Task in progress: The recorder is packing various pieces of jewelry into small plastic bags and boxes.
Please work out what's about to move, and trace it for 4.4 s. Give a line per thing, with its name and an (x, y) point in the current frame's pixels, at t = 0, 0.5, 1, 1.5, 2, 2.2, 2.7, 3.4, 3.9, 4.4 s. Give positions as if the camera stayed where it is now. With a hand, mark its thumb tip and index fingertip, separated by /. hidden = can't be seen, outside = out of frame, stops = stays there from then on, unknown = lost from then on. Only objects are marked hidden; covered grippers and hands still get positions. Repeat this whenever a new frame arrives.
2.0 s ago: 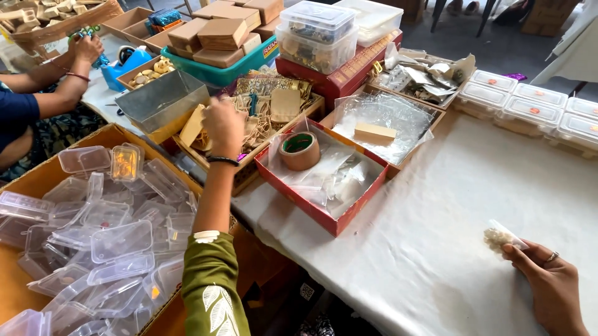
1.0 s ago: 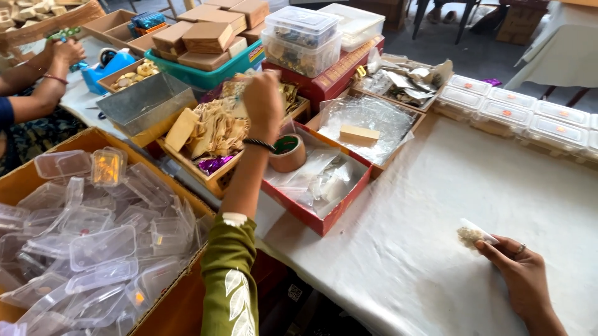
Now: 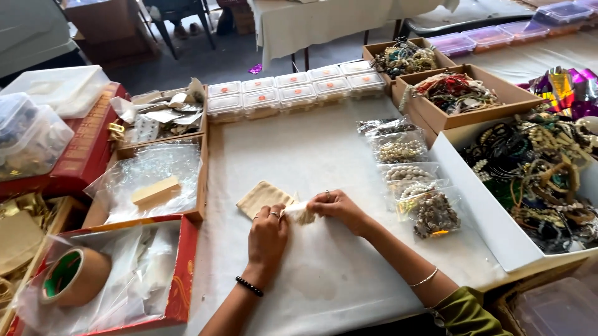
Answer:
beige cloth pouch: (264, 201) (271, 199) (274, 202) (273, 205) (275, 206) (276, 205) (311, 215) (308, 218) (312, 199) (299, 190)
left hand: (283, 217)/(282, 205) (287, 213)/(285, 207) (299, 213)/(294, 210) (302, 215)/(299, 210) (307, 243)/(300, 218) (300, 235)/(297, 225) (263, 198)/(277, 199) (288, 214)/(309, 217) (292, 218)/(297, 226) (288, 210)/(284, 194)
right hand: (312, 204)/(309, 208) (309, 209)/(310, 212) (310, 201)/(313, 206) (310, 209)/(315, 195) (308, 217)/(315, 192) (306, 217)/(306, 196) (334, 197)/(324, 190) (325, 189)/(322, 184) (335, 178)/(327, 181) (345, 198)/(322, 196)

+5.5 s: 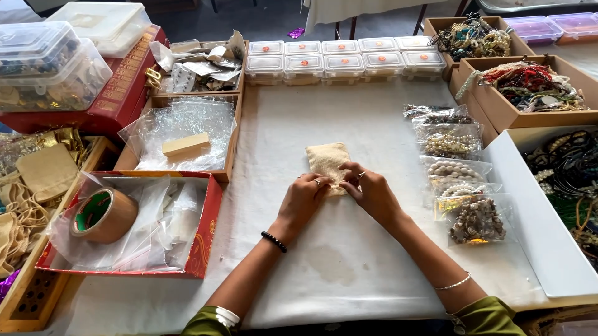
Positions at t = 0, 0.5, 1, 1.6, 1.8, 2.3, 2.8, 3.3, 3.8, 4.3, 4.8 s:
beige cloth pouch: (329, 164) (330, 162) (333, 171) (334, 169) (339, 182) (336, 188) (339, 188) (340, 188) (343, 187) (348, 184) (348, 185)
left hand: (328, 184)/(331, 178) (332, 198)/(333, 186) (327, 186)/(329, 181) (329, 193)/(328, 180) (332, 187)/(330, 184) (358, 232)/(378, 225) unknown
right hand: (341, 183)/(341, 166) (347, 191)/(340, 181) (347, 185)/(341, 181) (355, 192)/(347, 182) (355, 181)/(351, 177) (351, 180)/(351, 175) (355, 180)/(353, 178) (355, 182)/(352, 178) (356, 192)/(351, 175) (358, 180)/(356, 173) (358, 181)/(358, 172)

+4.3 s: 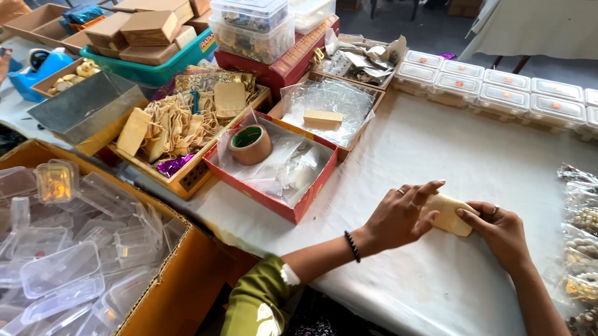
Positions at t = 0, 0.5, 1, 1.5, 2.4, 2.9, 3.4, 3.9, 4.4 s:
beige cloth pouch: (449, 214) (449, 215) (455, 216) (454, 215) (454, 216) (449, 220) (458, 207) (501, 203) (487, 206)
left hand: (434, 217)/(439, 181) (176, 112)/(152, 86) (108, 227)/(87, 218) (104, 222)/(88, 211) (116, 230)/(109, 210) (115, 247)/(116, 209) (208, 245)/(228, 204) (424, 211)/(456, 205) (424, 218)/(438, 169)
right hand: (464, 214)/(464, 208) (463, 215)/(467, 208) (469, 216)/(476, 210) (468, 216)/(477, 207) (472, 217)/(481, 207) (464, 218)/(469, 211) (476, 211)/(472, 206) (523, 210)/(510, 203) (507, 212)/(496, 200)

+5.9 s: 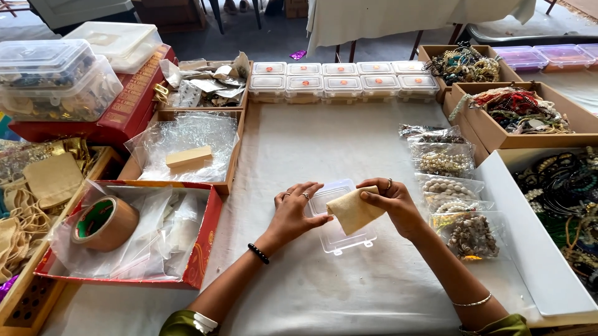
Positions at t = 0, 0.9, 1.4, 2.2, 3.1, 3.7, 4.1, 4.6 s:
beige cloth pouch: (356, 210) (341, 208) (347, 204) (341, 206) hidden hidden hidden hidden
clear plastic box with orange sticker: (340, 215) (353, 229) (353, 225) (345, 210) (338, 203) stops
left hand: (329, 219)/(320, 184) (340, 224)/(336, 204) (330, 227)/(337, 213) (328, 235)/(321, 183) (325, 219)/(312, 198) (315, 205)/(306, 182) (316, 206)/(307, 185) (317, 208)/(313, 188)
right hand: (365, 194)/(359, 188) (344, 200)/(349, 193) (371, 195)/(358, 200) (368, 223)/(354, 173) (362, 216)/(356, 183) (356, 205)/(361, 185) (356, 202)/(358, 182) (357, 202)/(357, 187)

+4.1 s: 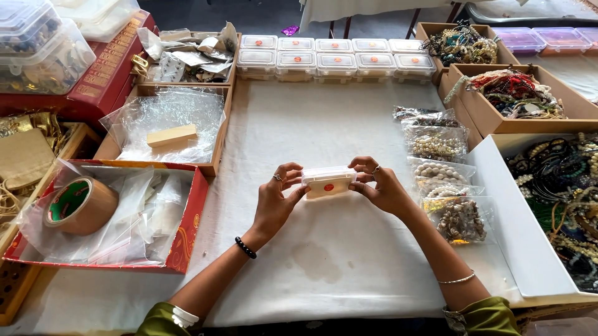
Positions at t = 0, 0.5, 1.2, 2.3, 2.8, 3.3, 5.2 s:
clear plastic box with orange sticker: (329, 181) (328, 183) (330, 183) (277, 32) (258, 36) (263, 49) (263, 38)
left hand: (309, 188)/(300, 167) (310, 190)/(306, 169) (311, 190)/(310, 172) (310, 229)/(319, 222) unknown
right hand: (349, 184)/(352, 165) (351, 185)/(351, 169) (350, 187)/(351, 170) (269, 50)/(269, 25) (259, 48)/(250, 39) (286, 70)/(283, 67) outside

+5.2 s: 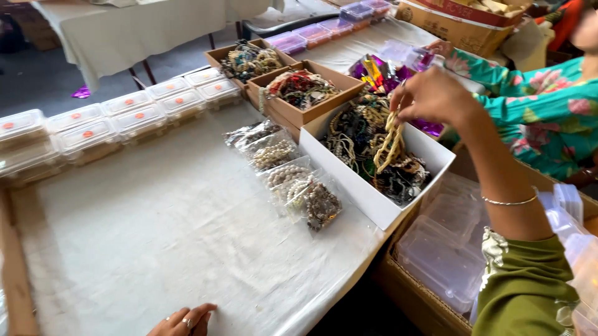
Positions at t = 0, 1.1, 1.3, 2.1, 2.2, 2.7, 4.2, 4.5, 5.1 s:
tan bead necklace: (390, 142) (147, 266) (136, 274) (188, 257) (189, 245) hidden hidden hidden (182, 260)
left hand: (204, 315)/(211, 304) (121, 262)/(135, 242) (105, 267)/(126, 244) (82, 280)/(119, 268) (87, 277)/(125, 269) outside (150, 282)/(139, 282) (146, 284)/(141, 283) outside
right hand: (398, 121)/(393, 110) (127, 238)/(125, 225) (168, 235)/(147, 243) (184, 226)/(165, 227) (182, 220)/(164, 222) (153, 317)/(171, 311) (157, 279)/(175, 273) (155, 284)/(179, 273) (160, 273)/(171, 267)

